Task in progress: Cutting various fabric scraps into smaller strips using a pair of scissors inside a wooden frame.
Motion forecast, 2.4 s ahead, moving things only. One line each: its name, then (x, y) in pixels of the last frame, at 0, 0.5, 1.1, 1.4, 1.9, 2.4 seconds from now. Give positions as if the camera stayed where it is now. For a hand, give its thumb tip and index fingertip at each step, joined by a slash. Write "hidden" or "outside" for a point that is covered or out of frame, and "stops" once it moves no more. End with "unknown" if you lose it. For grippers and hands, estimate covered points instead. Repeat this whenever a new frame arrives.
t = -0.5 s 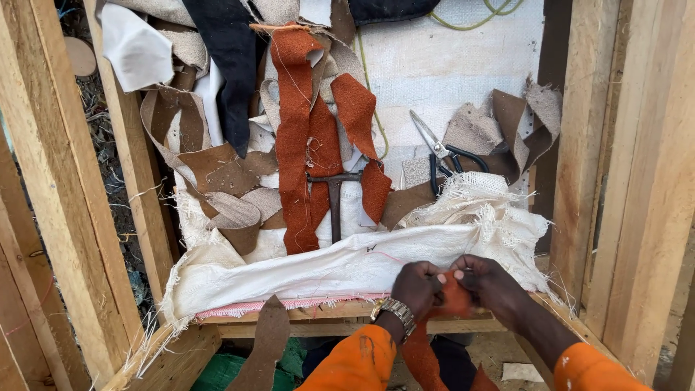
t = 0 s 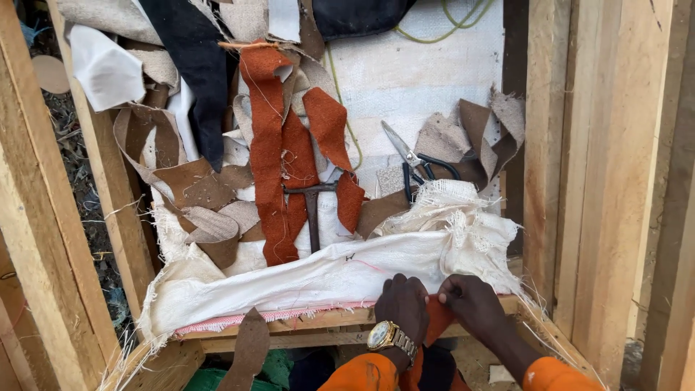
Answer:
rust-orange fabric strip: (434, 321) (436, 317) (436, 315) (438, 313) (442, 309) (389, 330)
left hand: (421, 300)/(423, 303) (426, 292)/(422, 296) (422, 293)/(428, 295) (447, 306)/(432, 301) (446, 331)/(432, 296) (443, 318)/(438, 297)
right hand: (441, 297)/(445, 303) (453, 295)/(441, 294) (450, 290)/(442, 291) (448, 287)/(441, 290) (447, 288)/(442, 289) (414, 238)/(418, 248)

